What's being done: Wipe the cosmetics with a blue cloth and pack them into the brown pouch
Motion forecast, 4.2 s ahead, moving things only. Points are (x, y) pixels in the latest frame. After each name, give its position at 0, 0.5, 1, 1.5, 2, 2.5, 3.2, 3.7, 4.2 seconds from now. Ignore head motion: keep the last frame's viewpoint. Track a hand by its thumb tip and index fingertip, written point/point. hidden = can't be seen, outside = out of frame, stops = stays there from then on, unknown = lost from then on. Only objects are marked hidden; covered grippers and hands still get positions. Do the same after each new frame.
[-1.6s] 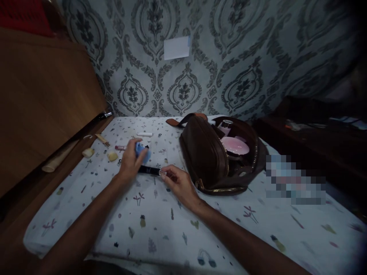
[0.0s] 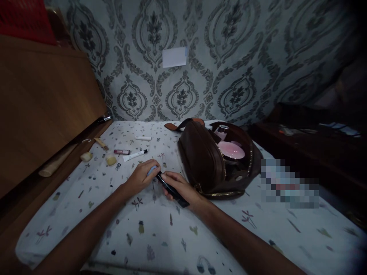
blue cloth: (151, 170) (150, 167) (143, 160) (136, 167) (144, 173) (167, 166) (202, 156) stops
black cosmetic tube: (171, 190) (163, 179) (162, 180) (160, 170) (178, 160) (329, 124) (224, 111) hidden hidden
left hand: (161, 167)/(159, 173) (157, 162)/(154, 169) (149, 156)/(148, 162) (144, 152)/(145, 159) (153, 149)/(148, 155) (221, 145)/(222, 144) (207, 154)/(212, 145) stops
right hand: (160, 174)/(162, 183) (156, 185)/(163, 180) (160, 173)/(160, 177) (167, 168)/(166, 175) (188, 167)/(187, 160) outside/(352, 114) (225, 113)/(220, 112) (209, 132)/(203, 130) (207, 136)/(201, 132)

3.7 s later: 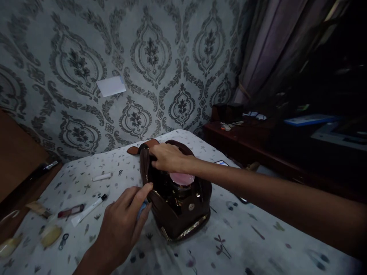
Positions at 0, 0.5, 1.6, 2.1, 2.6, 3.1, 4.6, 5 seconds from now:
blue cloth: (144, 206) (144, 208) (148, 206) (117, 213) (97, 218) (89, 272) (92, 266) (91, 268)
white tube with black cap: (88, 211) (88, 211) (88, 211) (88, 211) (101, 217) (105, 232) (97, 270) (101, 273)
left hand: (148, 203)/(154, 184) (148, 205)/(154, 184) (154, 199)/(163, 180) (117, 201)/(119, 188) (96, 221)/(97, 216) (112, 230)/(111, 230) (98, 228)/(93, 245) (97, 229)/(94, 244)
right hand: (155, 162)/(152, 159) (155, 167)/(151, 162) (159, 152)/(155, 156) (148, 200)/(137, 202) (115, 254)/(105, 258) (112, 244)/(111, 234) (106, 258)/(116, 262) (106, 259)/(116, 264)

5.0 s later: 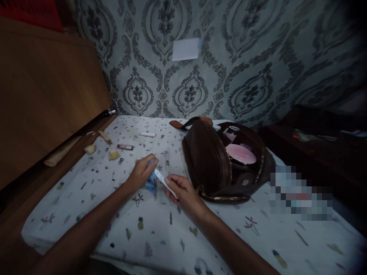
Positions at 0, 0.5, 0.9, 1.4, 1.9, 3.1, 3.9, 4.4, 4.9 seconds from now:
blue cloth: (151, 180) (151, 181) (151, 181) (158, 190) (152, 194) (145, 206) (150, 193) (150, 189) (179, 182)
white tube with black cap: (165, 183) (166, 179) (166, 178) (165, 180) (155, 186) (161, 191) (161, 172) (157, 169) (190, 161)
left hand: (158, 159)/(152, 169) (157, 159)/(155, 166) (156, 157)/(153, 165) (161, 158)/(163, 158) (167, 164)/(165, 176) (166, 199)/(168, 198) (164, 164)/(168, 168) (162, 160)/(159, 160) (193, 153)/(184, 149)
right hand: (163, 180)/(165, 187) (166, 181)/(166, 173) (163, 183)/(165, 177) (164, 177)/(163, 184) (167, 174)/(166, 176) (172, 174)/(170, 171) (162, 180)/(161, 186) (163, 182)/(166, 184) (230, 180)/(221, 176)

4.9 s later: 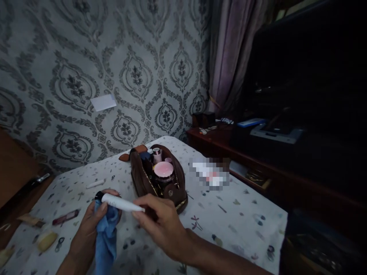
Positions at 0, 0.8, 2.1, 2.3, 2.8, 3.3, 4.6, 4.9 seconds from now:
blue cloth: (106, 237) (129, 192) (128, 193) (129, 193) (133, 191) (92, 208) (65, 254) (87, 241)
white tube with black cap: (119, 203) (158, 160) hidden hidden hidden hidden hidden hidden
white lip balm stick: (95, 184) (95, 184) (95, 184) (95, 184) (95, 184) hidden (99, 249) (113, 236)
left hand: (109, 200)/(113, 194) (132, 188)/(141, 177) (128, 191)/(140, 176) (128, 190)/(140, 176) (132, 190)/(144, 172) (99, 184)/(102, 177) (55, 253)/(76, 232) (92, 230)/(90, 244)
right hand: (133, 212)/(130, 211) (164, 158)/(160, 159) (139, 156)/(138, 156) (137, 157)/(137, 157) (142, 151)/(143, 157) (113, 209)/(109, 219) (81, 264)/(80, 265) (100, 242)/(102, 246)

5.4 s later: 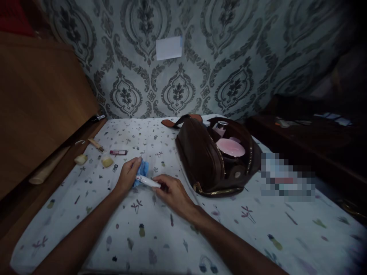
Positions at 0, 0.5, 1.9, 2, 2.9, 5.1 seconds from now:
blue cloth: (142, 171) (140, 170) (148, 185) (145, 184) hidden hidden
white lip balm stick: (148, 182) (150, 179) (158, 174) (155, 173) (159, 183) (158, 178)
left hand: (142, 157)/(136, 170) (140, 158)/(145, 155) (159, 178)/(158, 176) (157, 174)/(156, 176) unknown
right hand: (155, 188)/(152, 184) (152, 182)/(153, 187) (148, 189)/(159, 190) (150, 187)/(161, 191) (163, 172)/(165, 169) (159, 195)/(162, 181)

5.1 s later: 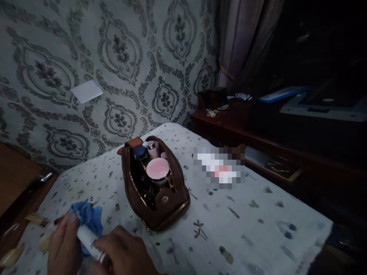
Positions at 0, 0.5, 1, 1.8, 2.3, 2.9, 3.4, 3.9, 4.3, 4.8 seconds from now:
blue cloth: hidden (106, 221) (115, 228) (125, 211) (125, 215) (129, 210) (125, 219) stops
white lip balm stick: (92, 244) (110, 242) (129, 231) (139, 208) (134, 163) hidden hidden hidden hidden hidden
right hand: outside/(88, 251) (109, 258)/(105, 242) (137, 226)/(137, 212) (151, 192)/(150, 190) (131, 166)/(128, 162) (137, 168)/(133, 173) (143, 191)/(138, 192) (138, 186)/(140, 187) (134, 169)/(133, 171) (129, 173)/(128, 175)

